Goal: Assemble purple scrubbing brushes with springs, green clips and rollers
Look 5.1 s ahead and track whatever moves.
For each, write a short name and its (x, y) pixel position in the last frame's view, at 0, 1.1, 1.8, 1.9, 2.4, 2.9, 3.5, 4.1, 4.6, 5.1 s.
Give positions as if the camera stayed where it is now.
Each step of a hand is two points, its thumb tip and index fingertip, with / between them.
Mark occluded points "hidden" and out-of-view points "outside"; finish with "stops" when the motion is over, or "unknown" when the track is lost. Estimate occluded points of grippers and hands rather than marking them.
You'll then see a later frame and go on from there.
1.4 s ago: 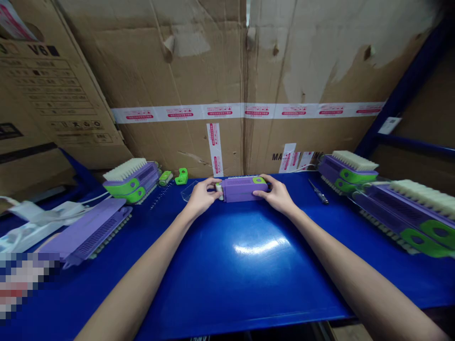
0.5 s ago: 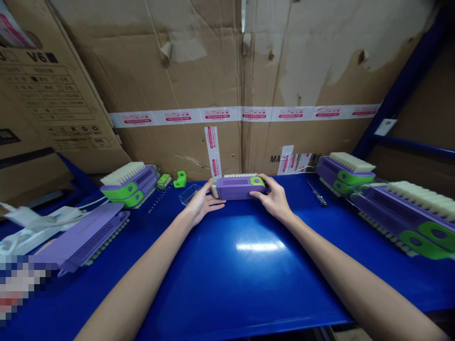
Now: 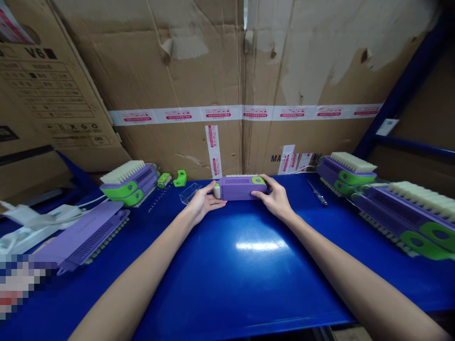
clear plastic end cap: (188, 194) (188, 194) (188, 194) (188, 194) (196, 191) (207, 185) (206, 185) (211, 187) (216, 191) (217, 192)
left hand: (217, 182)/(224, 187) (204, 173)/(214, 189) (180, 171)/(176, 187) (179, 172)/(177, 189) (205, 192)/(195, 190) (218, 193)/(204, 178) (217, 192)/(205, 178) (220, 198)/(211, 179) (222, 198)/(218, 178) (225, 201)/(221, 180)

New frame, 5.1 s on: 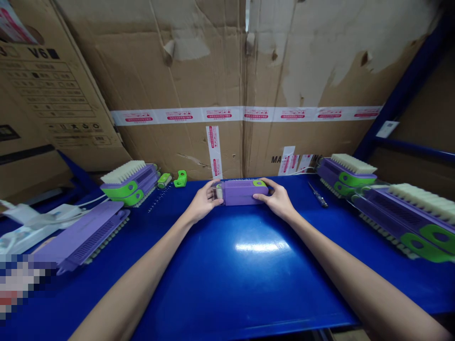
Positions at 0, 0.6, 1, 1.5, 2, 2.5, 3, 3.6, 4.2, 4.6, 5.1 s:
left hand: (225, 202)/(221, 181) (225, 200)/(222, 178) (234, 203)/(217, 180) (232, 201)/(218, 183) (232, 203)/(220, 187) (232, 204)/(222, 186) (233, 202)/(221, 185) (233, 201)/(221, 186) (227, 197)/(221, 183) (229, 203)/(225, 189) (232, 202)/(223, 186)
right hand: (253, 194)/(257, 179) (255, 194)/(257, 180) (252, 195)/(255, 181) (251, 196)/(254, 181) (249, 199)/(253, 181) (250, 198)/(253, 181) (250, 196)/(254, 180) (251, 197)/(255, 181) (251, 197)/(255, 184) (249, 197)/(260, 174) (249, 206)/(254, 177)

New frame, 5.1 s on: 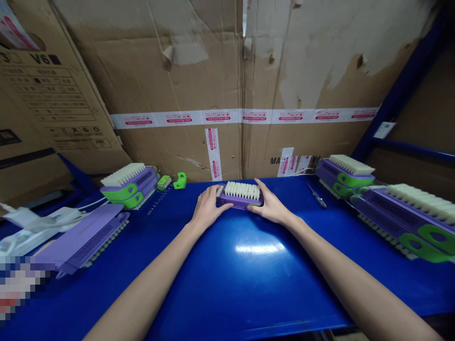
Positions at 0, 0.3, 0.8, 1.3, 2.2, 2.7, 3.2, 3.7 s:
purple scrubbing brush with green end and roller: (240, 195) (237, 191) (236, 193) (235, 192) (236, 200) (236, 209) (236, 216) (231, 223)
clear plastic end cap: (219, 192) (217, 188) (213, 181) (215, 173) (227, 183) (233, 186) (235, 189) (234, 194)
purple scrubbing brush body: (84, 238) (84, 238) (84, 238) (84, 238) (84, 238) (113, 219) (132, 234) (212, 180)
left hand: (232, 204)/(222, 188) (231, 204)/(223, 179) (223, 201)/(230, 187) (222, 195)/(233, 187) (214, 191)/(209, 183) (127, 219)/(113, 218) (136, 243)/(139, 226) (217, 186)/(206, 177)
right hand: (248, 207)/(253, 178) (251, 203)/(245, 177) (247, 195)/(253, 172) (243, 193)/(241, 184) (244, 197)/(243, 185) (241, 206)/(234, 194) (241, 207)/(232, 196) (250, 200)/(238, 192)

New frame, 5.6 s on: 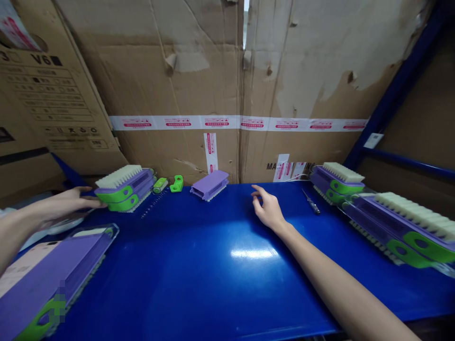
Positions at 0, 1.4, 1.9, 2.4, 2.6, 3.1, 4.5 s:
purple scrubbing brush with green end and roller: (57, 279) (59, 264) (69, 253) (76, 250) (66, 248) stops
clear plastic end cap: (98, 231) (107, 219) (109, 215) stops
purple scrubbing brush body: (210, 185) (210, 185) (210, 185) (210, 185) (210, 185) (221, 185) (234, 189)
green U-shaped clip: (177, 184) (177, 184) (177, 184) (177, 184) (177, 184) (177, 184) (211, 176)

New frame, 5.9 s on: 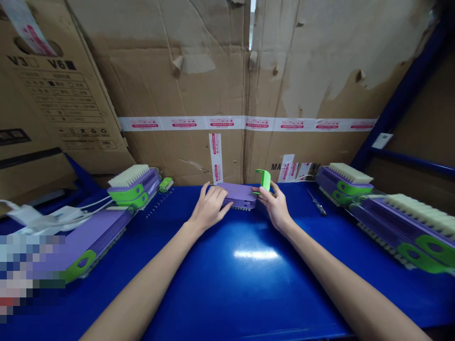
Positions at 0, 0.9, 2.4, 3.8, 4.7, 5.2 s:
purple scrubbing brush body: (235, 196) (235, 195) (226, 201) (231, 202) (232, 195) (234, 191)
green U-shaped clip: (265, 180) (257, 190) (247, 200) (250, 204) (244, 201) (246, 197)
left hand: (231, 202)/(229, 196) (231, 205)/(226, 192) (235, 210)/(236, 191) (240, 211)/(235, 187) (230, 204)/(226, 188) (227, 204)/(228, 187)
right hand: (260, 187)/(263, 178) (255, 191)/(262, 186) (246, 200)/(245, 187) (243, 199)/(247, 189) (253, 193)/(258, 188) (249, 204)/(243, 190)

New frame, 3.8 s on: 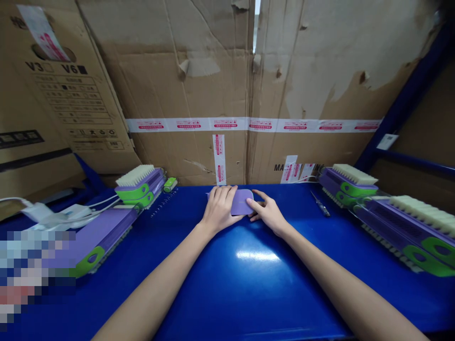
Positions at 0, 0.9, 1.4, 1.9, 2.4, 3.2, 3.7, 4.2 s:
purple scrubbing brush body: (235, 202) (236, 195) (237, 191) stops
green U-shaped clip: (253, 204) (248, 201) (250, 197) (251, 195) stops
left hand: (244, 211)/(238, 188) (233, 204)/(230, 188) (231, 204)/(232, 187) (226, 200)/(222, 184) (223, 199)/(220, 190) (225, 200)/(222, 196) (224, 200)/(222, 196) (203, 188)/(198, 185)
right hand: (246, 199)/(250, 189) (256, 194)/(261, 188) (252, 204)/(247, 190) (251, 205)/(247, 190) (253, 204)/(249, 188) stops

